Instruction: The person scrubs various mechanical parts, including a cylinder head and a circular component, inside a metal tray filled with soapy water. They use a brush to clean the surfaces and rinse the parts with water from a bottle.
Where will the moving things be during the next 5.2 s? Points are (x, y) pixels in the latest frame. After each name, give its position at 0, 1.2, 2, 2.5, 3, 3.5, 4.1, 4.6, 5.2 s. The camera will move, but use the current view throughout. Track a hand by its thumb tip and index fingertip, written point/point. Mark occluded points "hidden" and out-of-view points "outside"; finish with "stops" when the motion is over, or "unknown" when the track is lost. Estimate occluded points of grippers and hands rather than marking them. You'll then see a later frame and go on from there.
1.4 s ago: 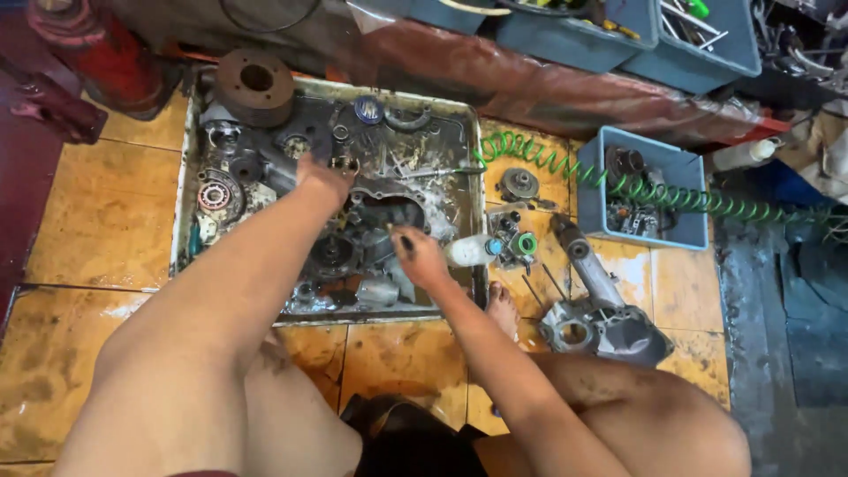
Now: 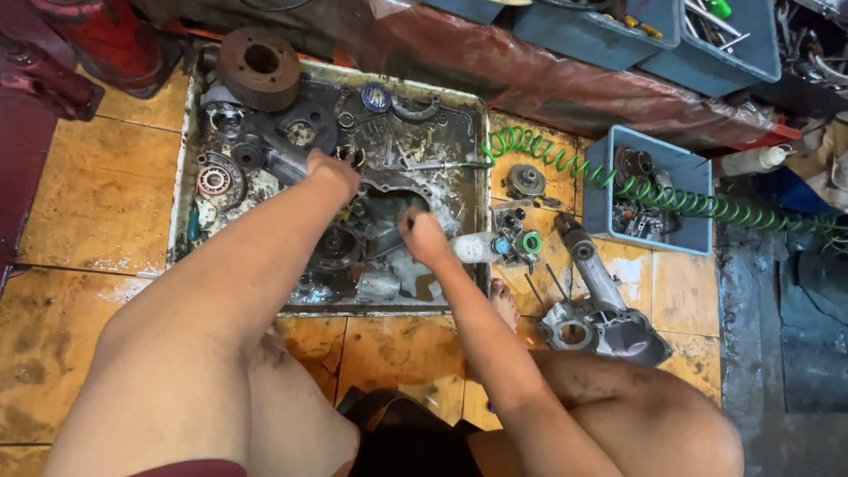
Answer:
small brush with black and yellow handle: (409, 220) (398, 234) (402, 227) (408, 219) (400, 229) (392, 237) (405, 233) (412, 231) (410, 238)
right hand: (401, 222)/(403, 226) (391, 237)/(387, 238) (398, 224)/(397, 226) (400, 211)/(391, 212) (396, 227)/(391, 229) (389, 237)/(384, 238) (396, 225)/(392, 231) (406, 226)/(400, 226) (408, 225)/(393, 230)

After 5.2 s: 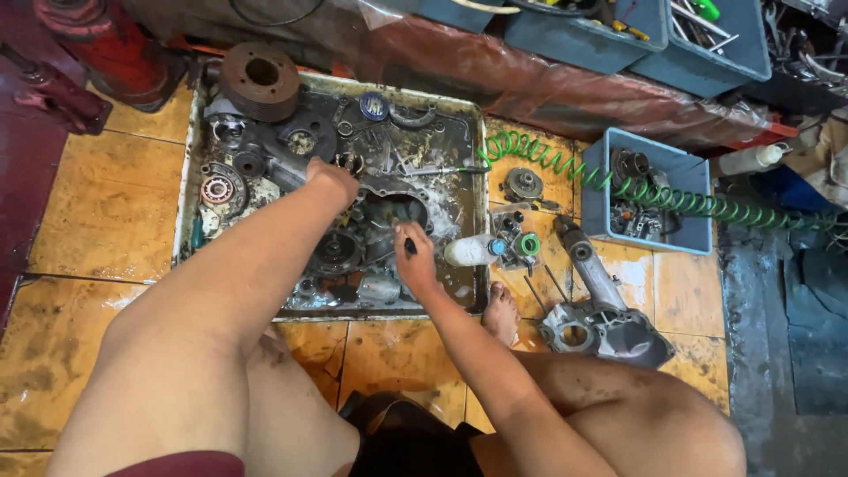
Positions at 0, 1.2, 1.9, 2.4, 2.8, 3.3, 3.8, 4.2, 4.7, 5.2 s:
small brush with black and yellow handle: (405, 240) (392, 246) (400, 243) (401, 243) (408, 238) (405, 238) (395, 242) (406, 241) (388, 243) (388, 245)
right hand: (404, 227)/(389, 233) (387, 247)/(385, 255) (396, 236)/(388, 243) (391, 243)/(391, 243) (408, 228)/(395, 238) (401, 228)/(392, 240) (391, 245)/(386, 245) (403, 231)/(392, 238) (385, 244)/(377, 243) (380, 241)/(376, 252)

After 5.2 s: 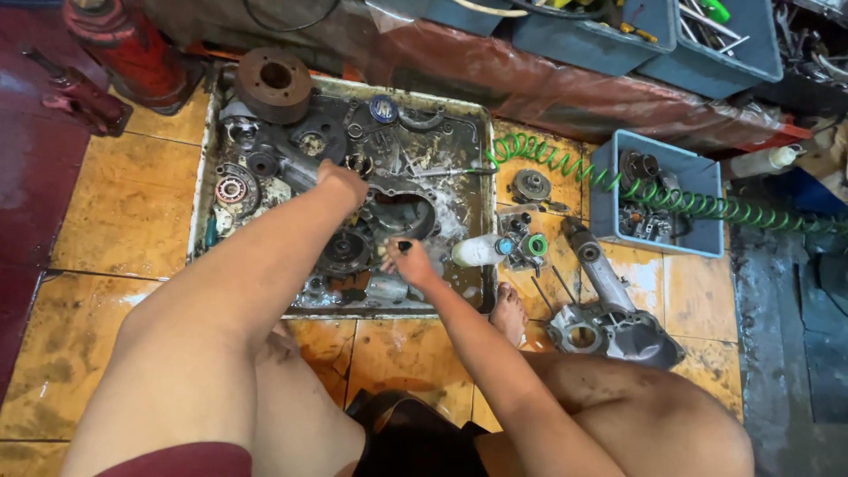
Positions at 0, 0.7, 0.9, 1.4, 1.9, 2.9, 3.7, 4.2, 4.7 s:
small brush with black and yellow handle: (395, 246) (403, 245) (400, 244) (412, 220) (406, 233) (396, 229) (406, 217) (401, 219) (403, 233)
right hand: (388, 242)/(383, 253) (398, 235)/(389, 240) (396, 243)/(390, 242) (406, 235)/(410, 228) (413, 225)/(400, 226) (401, 221)/(389, 223) (407, 210)/(401, 207) (407, 212)/(395, 211) (397, 226)/(394, 230)

